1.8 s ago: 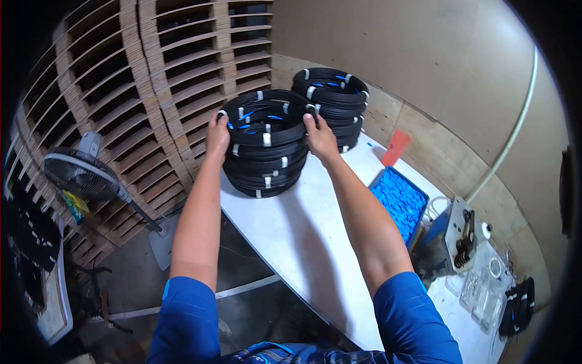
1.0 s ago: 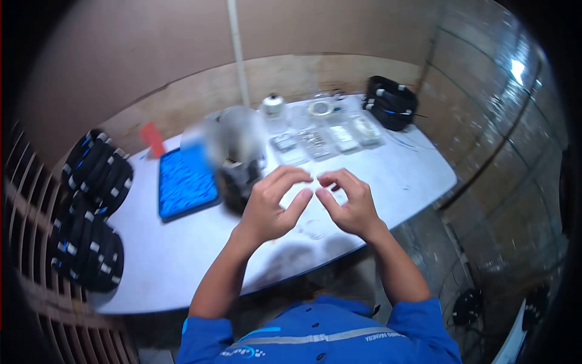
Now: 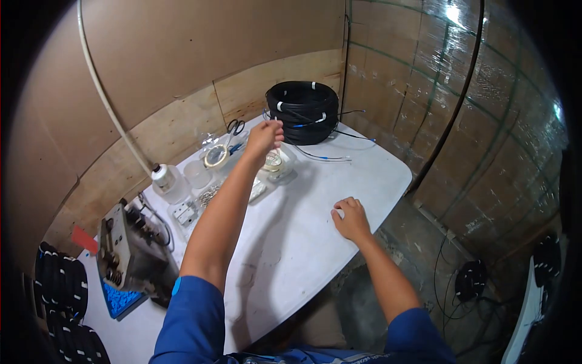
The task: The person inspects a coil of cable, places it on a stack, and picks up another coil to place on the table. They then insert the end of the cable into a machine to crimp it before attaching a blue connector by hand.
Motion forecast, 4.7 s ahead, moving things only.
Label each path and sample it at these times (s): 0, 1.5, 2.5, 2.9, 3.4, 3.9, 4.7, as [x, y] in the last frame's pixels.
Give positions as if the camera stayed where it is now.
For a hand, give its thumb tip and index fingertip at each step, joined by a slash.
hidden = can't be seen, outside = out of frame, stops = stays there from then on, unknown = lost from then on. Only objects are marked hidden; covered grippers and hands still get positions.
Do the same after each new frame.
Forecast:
black cable coil with loose blue-tipped ends: [302, 98] [290, 107] [239, 236] [258, 234] [262, 232] [265, 229] [267, 222]
left hand: [279, 122]/[281, 124] [258, 114]/[255, 120] [196, 229]/[215, 185] [248, 220]/[244, 202] [256, 215]/[249, 202] [253, 212]/[233, 201] [219, 207]/[202, 168]
right hand: [335, 212]/[337, 209] [334, 211]/[338, 208] [238, 221]/[201, 169] [278, 219]/[265, 196] [281, 192]/[273, 198] [302, 192]/[297, 211] [321, 190]/[323, 184]

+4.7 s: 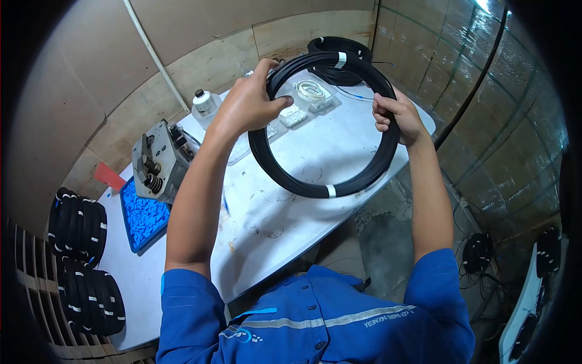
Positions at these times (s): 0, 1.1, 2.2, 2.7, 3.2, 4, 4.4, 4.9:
black cable coil with loose blue-tipped ends: [324, 125] [321, 170] [320, 170] [320, 170] [315, 170] [297, 183] [290, 184] [290, 185]
left hand: [290, 100]/[275, 69] [288, 151]/[280, 148] [289, 149]/[280, 145] [291, 146]/[277, 149] [237, 199]/[235, 192] [218, 219]/[216, 218] [207, 226]/[204, 224] [192, 224]/[191, 220]
right hand: [375, 96]/[375, 94] [347, 145]/[349, 133] [346, 146]/[349, 139] [345, 144]/[345, 132] [348, 147]/[351, 131] [226, 218]/[223, 214] [217, 219]/[215, 215] [211, 211]/[207, 206]

